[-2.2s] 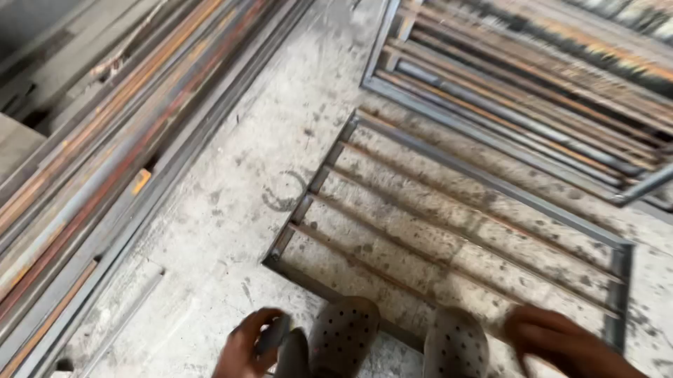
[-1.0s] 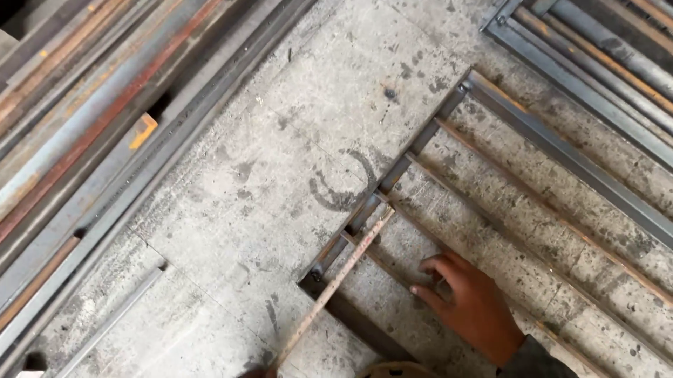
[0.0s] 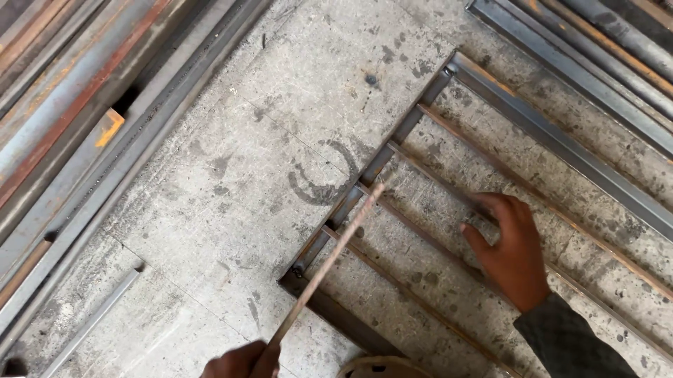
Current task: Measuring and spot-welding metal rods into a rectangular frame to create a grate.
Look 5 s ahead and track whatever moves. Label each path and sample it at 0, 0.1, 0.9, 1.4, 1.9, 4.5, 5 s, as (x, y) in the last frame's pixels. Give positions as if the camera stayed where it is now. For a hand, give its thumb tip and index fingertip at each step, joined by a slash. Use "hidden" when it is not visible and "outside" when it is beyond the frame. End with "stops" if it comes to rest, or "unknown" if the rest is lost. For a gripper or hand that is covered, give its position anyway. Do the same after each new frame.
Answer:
tape measure: (324, 269) (336, 245) (338, 242) (338, 241) (338, 240) hidden hidden
left hand: (275, 353)/(276, 355) (282, 321)/(282, 349) (282, 318)/(282, 340) stops
right hand: (464, 227)/(476, 198) (461, 223)/(470, 192) (470, 216)/(470, 200) (471, 218)/(471, 201) (471, 218)/(472, 202) (462, 203)/(462, 184) (463, 202)/(463, 184)

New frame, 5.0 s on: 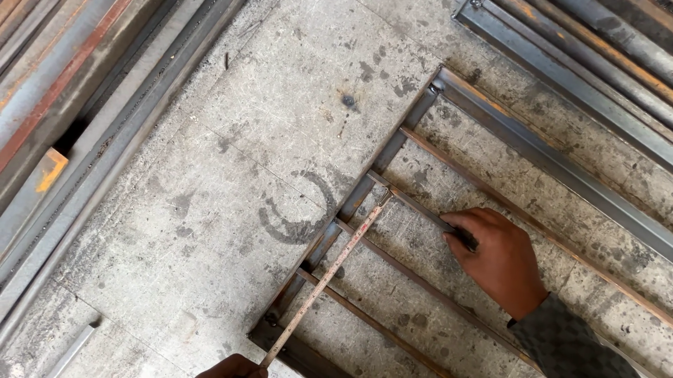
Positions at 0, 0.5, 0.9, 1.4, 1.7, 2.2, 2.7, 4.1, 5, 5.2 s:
tape measure: hidden hidden hidden (355, 244) (355, 243) (357, 244) (356, 242) (388, 196) stops
right hand: (449, 239)/(449, 218) (448, 237)/(448, 220) (449, 237)/(473, 172) (447, 241)/(463, 195) (447, 245)/(468, 189) stops

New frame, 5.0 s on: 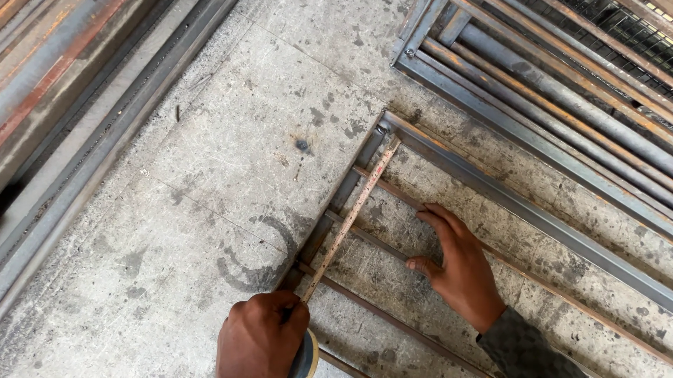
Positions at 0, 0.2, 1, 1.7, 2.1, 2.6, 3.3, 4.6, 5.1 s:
tape measure: (345, 228) (345, 228) (346, 232) (349, 231) (348, 230) (347, 229) (314, 282) stops
left hand: (299, 301)/(302, 300) (299, 301)/(300, 300) (290, 305)/(298, 305) (310, 313)/(306, 308) (301, 305)/(303, 301) (304, 306)/(305, 302) (275, 357)/(272, 358) (265, 375)/(258, 373) (266, 374)/(258, 375)

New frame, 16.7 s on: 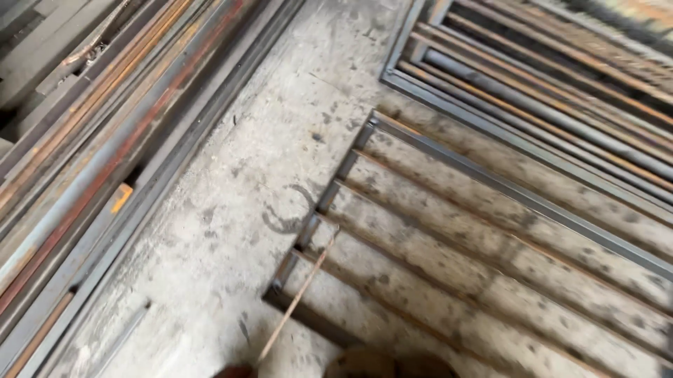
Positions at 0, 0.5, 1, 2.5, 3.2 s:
tape measure: hidden (302, 282) hidden (364, 187) (364, 186)

